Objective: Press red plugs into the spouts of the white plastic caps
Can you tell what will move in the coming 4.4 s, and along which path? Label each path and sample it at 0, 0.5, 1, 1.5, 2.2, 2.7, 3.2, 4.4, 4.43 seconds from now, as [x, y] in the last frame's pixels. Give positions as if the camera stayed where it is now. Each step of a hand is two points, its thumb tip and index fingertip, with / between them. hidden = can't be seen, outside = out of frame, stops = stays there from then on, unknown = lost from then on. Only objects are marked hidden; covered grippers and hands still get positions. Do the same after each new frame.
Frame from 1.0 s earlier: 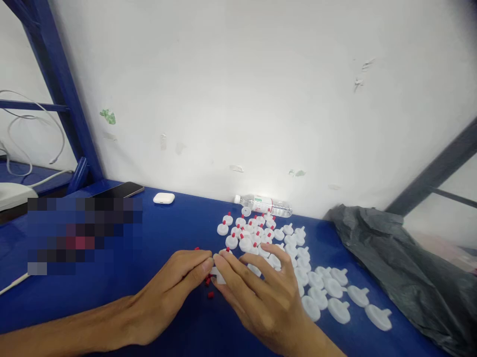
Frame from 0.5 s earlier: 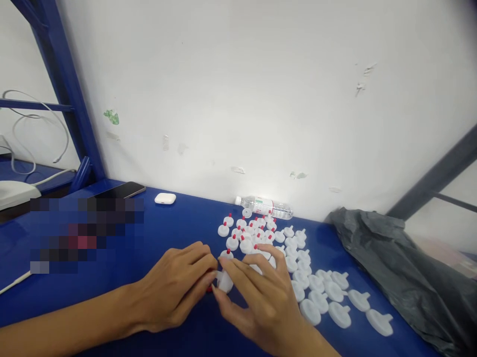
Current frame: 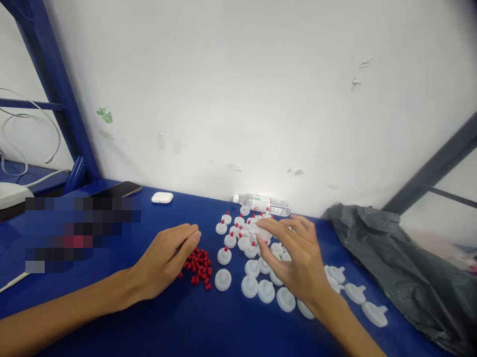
white plastic spout cap: [262, 234] [238, 261] hidden hidden hidden hidden [236, 265] stops
white plastic spout cap: [224, 256] [224, 256] [222, 256] [214, 255] [211, 256] [228, 248] [218, 260] stops
white plastic spout cap: [244, 243] [244, 243] [244, 243] [244, 243] [244, 243] [244, 243] [244, 243] [219, 270] [219, 270]
left hand: [199, 233]/[185, 254] [194, 236]/[200, 238] [195, 235]/[200, 243] [201, 253]/[199, 253] [200, 254]/[193, 271] [191, 235]/[187, 244] [185, 244]/[183, 253] [206, 270]/[204, 277] [207, 270]/[204, 277]
right hand: [264, 236]/[259, 227] [240, 256]/[236, 256] [221, 277]/[215, 255] [217, 254]/[203, 253] [212, 260]/[203, 237] [223, 248]/[220, 246] [241, 231]/[240, 237] [201, 282]/[213, 271] [204, 279]/[214, 271]

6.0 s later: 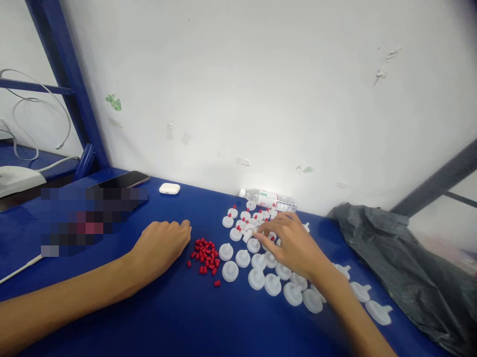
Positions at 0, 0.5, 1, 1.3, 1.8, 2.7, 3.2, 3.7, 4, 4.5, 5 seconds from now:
white plastic spout cap: hidden [260, 233] [259, 229] [236, 255] [229, 257] [269, 242] [266, 245] stops
white plastic spout cap: hidden hidden hidden hidden hidden hidden [273, 233] [242, 248] [230, 262] [271, 220] [273, 236]
left hand: [186, 231]/[180, 239] [200, 228]/[192, 241] [202, 225]/[194, 238] [220, 265]/[212, 260] [216, 252]/[210, 272] [197, 227]/[196, 233] [199, 230]/[197, 235] [217, 253]/[217, 246] [215, 248]/[215, 255] [206, 223]/[192, 243] [200, 224]/[196, 232]
right hand: [257, 234]/[259, 239] [264, 240]/[266, 235] [264, 228]/[263, 227] [224, 263]/[229, 248] [220, 256]/[225, 252] [269, 238]/[271, 241] [279, 229]/[279, 230] [237, 248]/[232, 241] [220, 265]/[224, 258] [267, 222]/[260, 214] [277, 225]/[278, 228]

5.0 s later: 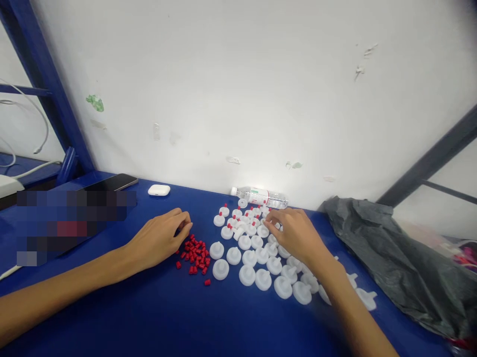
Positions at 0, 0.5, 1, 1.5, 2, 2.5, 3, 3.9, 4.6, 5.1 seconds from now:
white plastic spout cap: hidden [273, 216] [269, 209] [214, 262] [208, 248] [267, 215] hidden hidden hidden hidden
white plastic spout cap: hidden hidden hidden hidden hidden hidden [267, 213] [213, 257] [279, 204] hidden
left hand: [190, 224]/[186, 233] [191, 227]/[185, 238] [188, 216]/[185, 231] [201, 254]/[199, 264] [204, 234]/[190, 258] [182, 219]/[174, 226] [185, 231]/[183, 236] [204, 256]/[202, 259] [189, 214]/[177, 231] [187, 227]/[185, 235]
right hand: [267, 221]/[268, 224] [271, 213]/[269, 215] [265, 211]/[263, 205] [210, 263]/[201, 261] [210, 254]/[204, 260] [267, 213]/[261, 211] [271, 209]/[267, 216] [216, 255]/[200, 248] [278, 204]/[272, 199] [272, 212]/[268, 216]

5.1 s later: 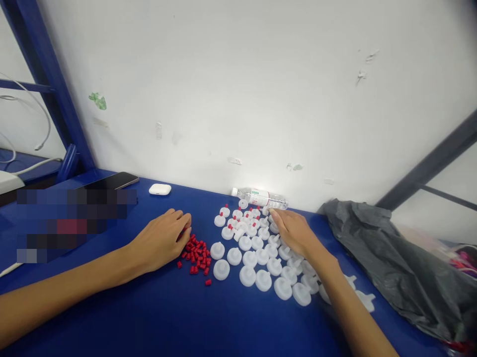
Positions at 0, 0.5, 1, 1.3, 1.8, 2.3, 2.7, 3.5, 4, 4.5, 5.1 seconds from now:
white plastic spout cap: hidden [268, 209] [213, 246] [229, 233] [274, 214] hidden hidden hidden hidden hidden hidden
white plastic spout cap: hidden hidden hidden hidden [238, 235] [238, 235] [238, 231] [238, 233] [238, 233] [241, 226] [214, 249]
left hand: [188, 227]/[185, 235] [190, 223]/[186, 233] [201, 247]/[203, 248] [188, 241]/[181, 264] [191, 224]/[190, 230] [189, 225]/[191, 229] [186, 228]/[190, 230] [184, 229]/[190, 234] [185, 228]/[190, 234] [191, 224]/[195, 227] [204, 246]/[202, 247]
right hand: [273, 213]/[268, 217] [269, 206]/[266, 207] [208, 253]/[205, 236] [230, 237]/[221, 236] [272, 207]/[272, 208] [271, 212]/[265, 207] [238, 232]/[238, 225] [237, 242]/[236, 229] [238, 240]/[238, 229] [240, 233]/[237, 224] [214, 256]/[206, 238]

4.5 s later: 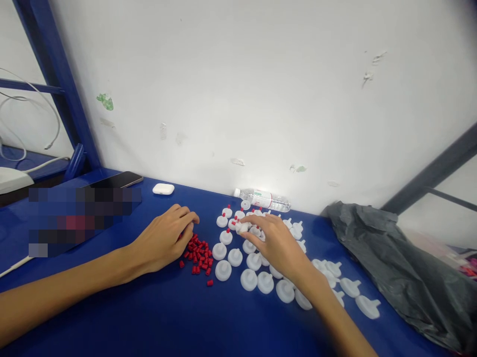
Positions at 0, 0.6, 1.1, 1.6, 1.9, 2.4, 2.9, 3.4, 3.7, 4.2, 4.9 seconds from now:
white plastic spout cap: [243, 227] [216, 249] [218, 248] [270, 210] hidden hidden hidden hidden hidden hidden hidden
white plastic spout cap: hidden hidden hidden hidden hidden hidden [256, 221] [258, 221] [245, 228] [219, 263] [262, 225]
left hand: [193, 224]/[198, 227] [207, 247]/[205, 247] [204, 245]/[203, 259] [187, 209]/[174, 234] [194, 221]/[190, 229] [194, 230]/[195, 235] [195, 231]/[196, 235] [196, 224]/[197, 232] [195, 221]/[198, 224] [207, 264]/[205, 269] [195, 222]/[198, 228]
right hand: [242, 234]/[239, 225] [216, 256]/[209, 238] [216, 254]/[212, 237] [271, 214]/[266, 206] [248, 228]/[245, 226] [241, 239]/[239, 242] [259, 220]/[256, 221] [261, 221]/[260, 220] [242, 232]/[240, 223] [209, 268]/[214, 257] [258, 223]/[258, 222]

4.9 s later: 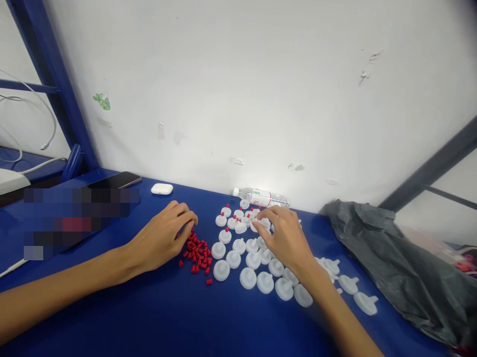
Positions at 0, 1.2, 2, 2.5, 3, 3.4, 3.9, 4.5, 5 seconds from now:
white plastic spout cap: hidden [249, 222] [212, 252] [267, 219] hidden hidden hidden hidden hidden
white plastic spout cap: [224, 236] [224, 236] [224, 236] [224, 236] [224, 236] [224, 235] [232, 241] [210, 248] [223, 231]
left hand: [194, 221]/[197, 228] [191, 219]/[194, 227] [204, 243]/[194, 266] [190, 213]/[183, 223] [189, 226]/[190, 230] [190, 231]/[193, 231] [196, 221]/[196, 226] [207, 237]/[192, 261] [189, 215]/[183, 222]
right hand: [257, 221]/[258, 221] [248, 227]/[242, 217] [214, 258]/[207, 263] [270, 214]/[263, 211] [262, 219]/[253, 220] [225, 253]/[217, 238] [230, 243]/[222, 239] [214, 256]/[206, 264] [228, 241]/[219, 227]

